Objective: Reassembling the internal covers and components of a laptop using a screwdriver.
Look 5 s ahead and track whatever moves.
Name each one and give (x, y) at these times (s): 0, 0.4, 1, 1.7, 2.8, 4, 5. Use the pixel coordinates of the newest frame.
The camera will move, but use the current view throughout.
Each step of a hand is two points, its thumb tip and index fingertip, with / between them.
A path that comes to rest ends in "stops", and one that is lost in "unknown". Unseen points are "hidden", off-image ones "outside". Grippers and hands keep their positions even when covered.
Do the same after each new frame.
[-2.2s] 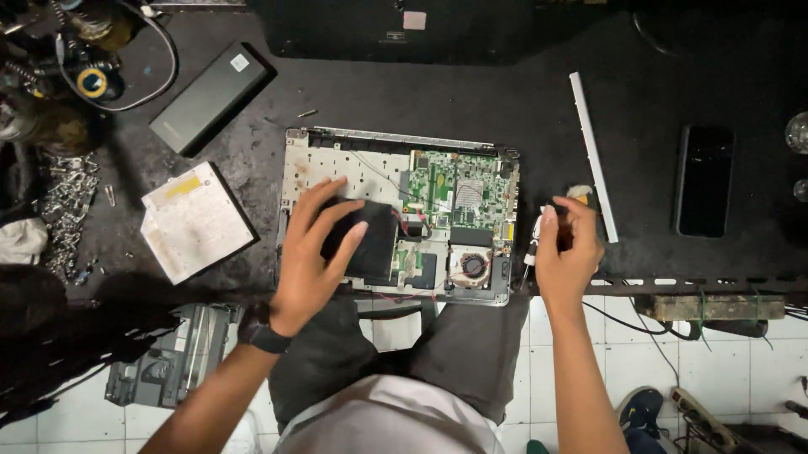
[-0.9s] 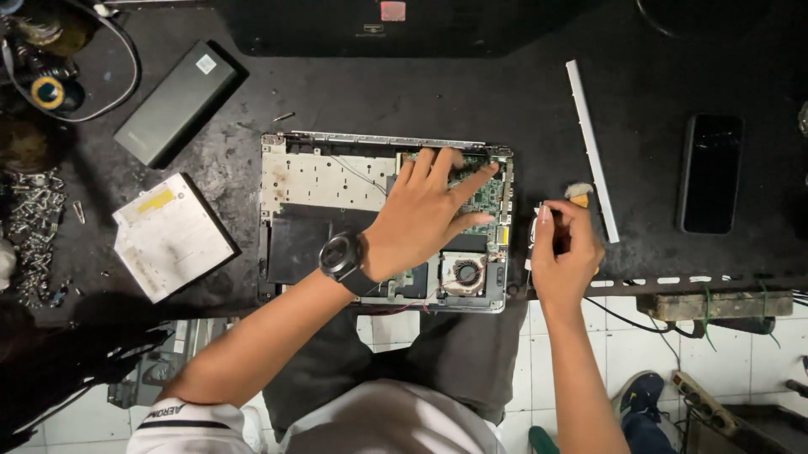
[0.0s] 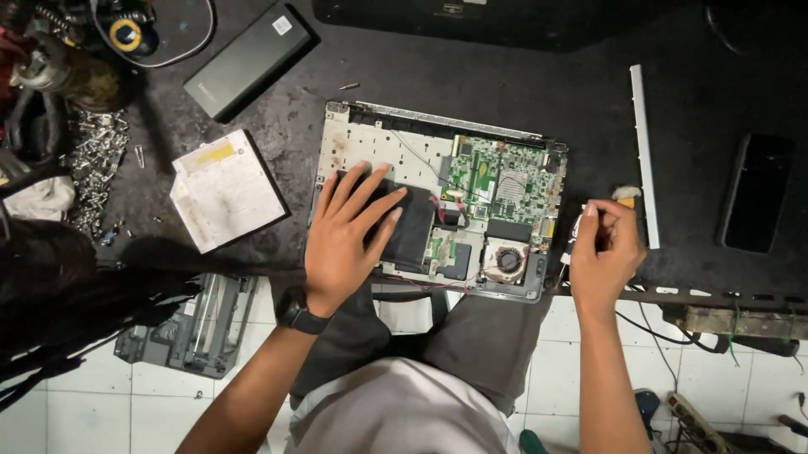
black and white screwdriver: (574, 236) (574, 236) (574, 236) (563, 231) (607, 200) (636, 138) (574, 65)
right hand: (595, 210)/(592, 208) (595, 208)/(593, 205) (594, 207)/(591, 206) (569, 215)/(592, 206) (587, 217)/(645, 162) (615, 137)/(699, 119) (555, 66)/(623, 45)

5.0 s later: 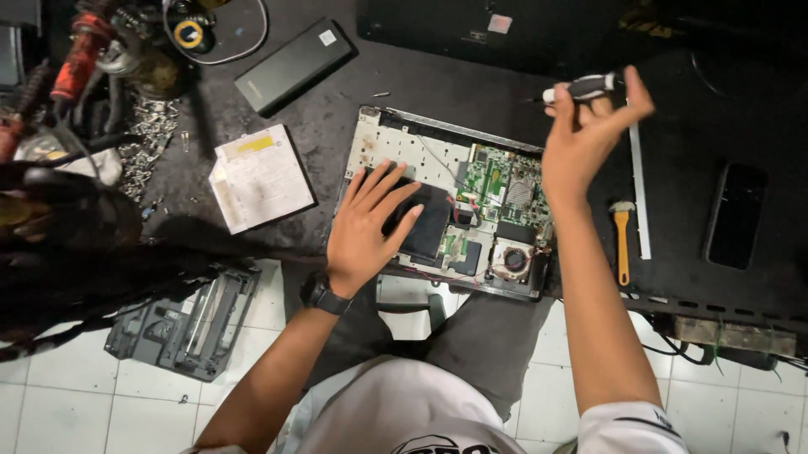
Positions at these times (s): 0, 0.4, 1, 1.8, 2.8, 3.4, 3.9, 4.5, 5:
black and white screwdriver: (582, 88) (648, 151) (688, 295) (674, 399) (672, 353) (661, 358) (636, 337) (678, 274) (613, 249)
left hand: (417, 209)/(419, 185) (407, 200)/(420, 189) (567, 301)/(577, 288) (539, 323)/(536, 316) (551, 333)/(536, 313) (529, 319)/(526, 307) (525, 301)/(513, 285) (531, 269)/(521, 215) (447, 222)/(451, 214)
right hand: (566, 89)/(624, 74) (636, 147)/(705, 150) (672, 298)/(796, 296) (642, 354)/outside (662, 340)/(775, 371) (615, 327)/(760, 380) (590, 318)/(736, 354) (629, 262)/(764, 290) (586, 251)/(674, 249)

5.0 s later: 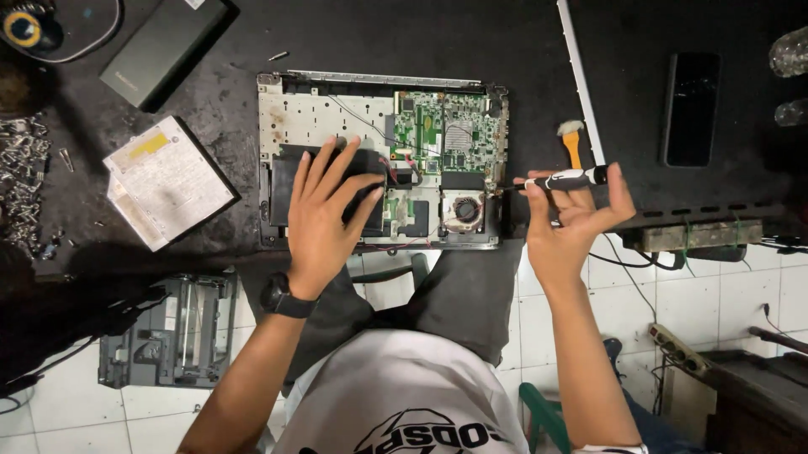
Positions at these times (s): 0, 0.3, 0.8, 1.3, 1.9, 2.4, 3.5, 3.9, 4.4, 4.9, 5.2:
black and white screwdriver: (562, 180) (551, 183) (545, 186) (533, 193) (535, 190) (534, 186) (535, 196) (540, 196) (528, 204) (537, 200) (535, 200)
right hand: (534, 188)/(620, 168) (526, 191)/(602, 170) (520, 196)/(591, 177) (518, 200)/(563, 187) (530, 205)/(578, 189) (508, 196)/(564, 171) (529, 202)/(582, 193) (513, 201)/(590, 191) (512, 202)/(560, 212) (514, 201)/(571, 203) (513, 202)/(577, 204)

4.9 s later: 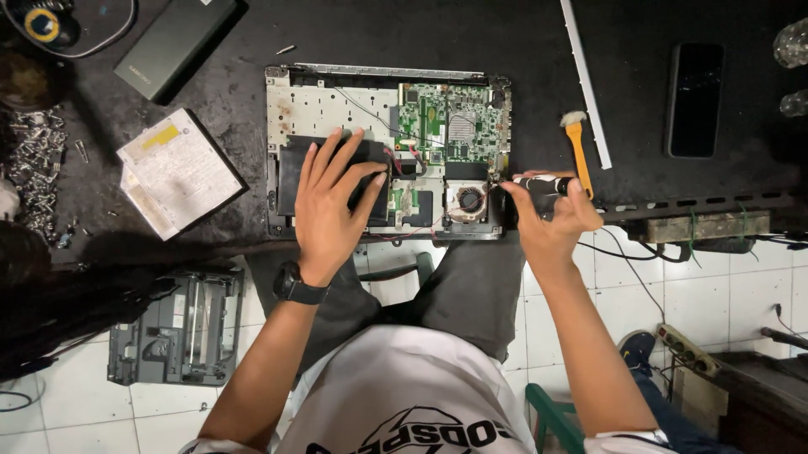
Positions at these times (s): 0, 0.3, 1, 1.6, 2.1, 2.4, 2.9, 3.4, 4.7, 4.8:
black and white screwdriver: (539, 184) (538, 186) (541, 184) (530, 193) (533, 190) (524, 192) (524, 190) (528, 186) (521, 186) (522, 186)
right hand: (517, 187)/(573, 185) (516, 189)/(579, 187) (519, 187)/(577, 177) (524, 188)/(569, 193) (519, 199)/(527, 169) (577, 195)/(541, 198) (530, 202)/(545, 194) (520, 213)/(533, 175) (526, 196)/(549, 196) (585, 190)/(530, 186)

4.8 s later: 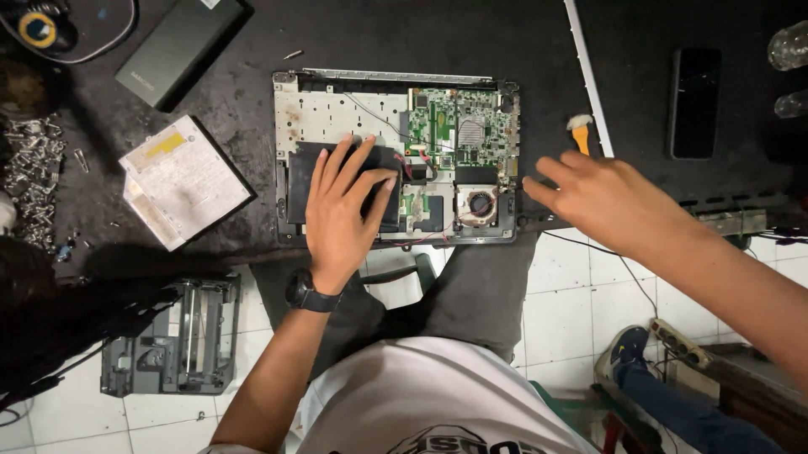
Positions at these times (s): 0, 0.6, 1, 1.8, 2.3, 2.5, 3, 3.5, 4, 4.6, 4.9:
black and white screwdriver: (534, 187) (532, 202) (611, 181) (571, 172) (562, 174) (554, 179) (553, 184) (562, 175) (554, 185) stops
right hand: (597, 189)/(543, 186) (604, 200)/(559, 206) (599, 197)/(616, 173) (568, 178)/(616, 154) (559, 179)/(603, 156) (539, 182)/(588, 163) (527, 188)/(576, 178) (535, 184)/(600, 168) (523, 188)/(576, 179) (533, 191)/(594, 186) (531, 187)/(596, 181)

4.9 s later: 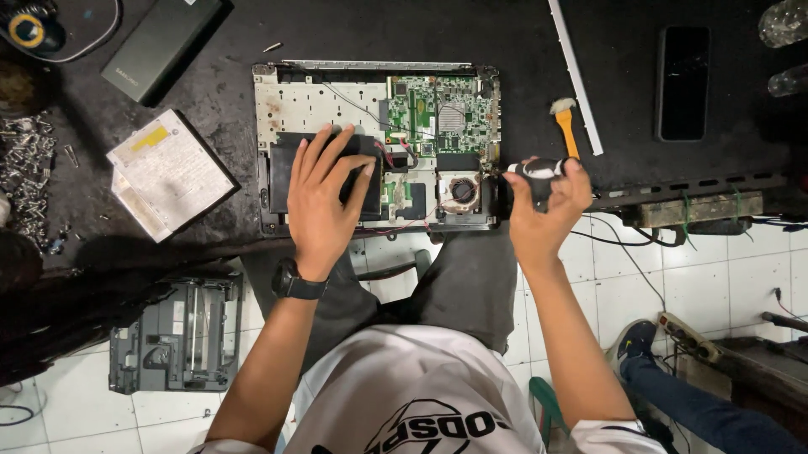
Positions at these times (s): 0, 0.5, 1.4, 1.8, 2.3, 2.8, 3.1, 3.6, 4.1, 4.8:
black and white screwdriver: (537, 168) (534, 173) (531, 184) (531, 188) (531, 175) (568, 166) (537, 157) (525, 147) (565, 148) (548, 174)
left hand: (368, 167)/(372, 159) (370, 168)/(371, 161) (370, 167)/(372, 161) (370, 168)/(373, 162) (370, 168)/(372, 162) (371, 169)/(372, 161) (372, 169)/(373, 162) (370, 171)/(372, 163) (376, 173)/(377, 167) (493, 160)/(505, 136)
right hand: (512, 175)/(573, 165) (511, 177)/(567, 167) (516, 192)/(556, 191) (511, 190)/(561, 196) (493, 180)/(565, 168) (535, 174)/(629, 156) (497, 185)/(509, 175) (495, 173)/(504, 173) (535, 165)/(530, 147) (523, 174)/(595, 162)

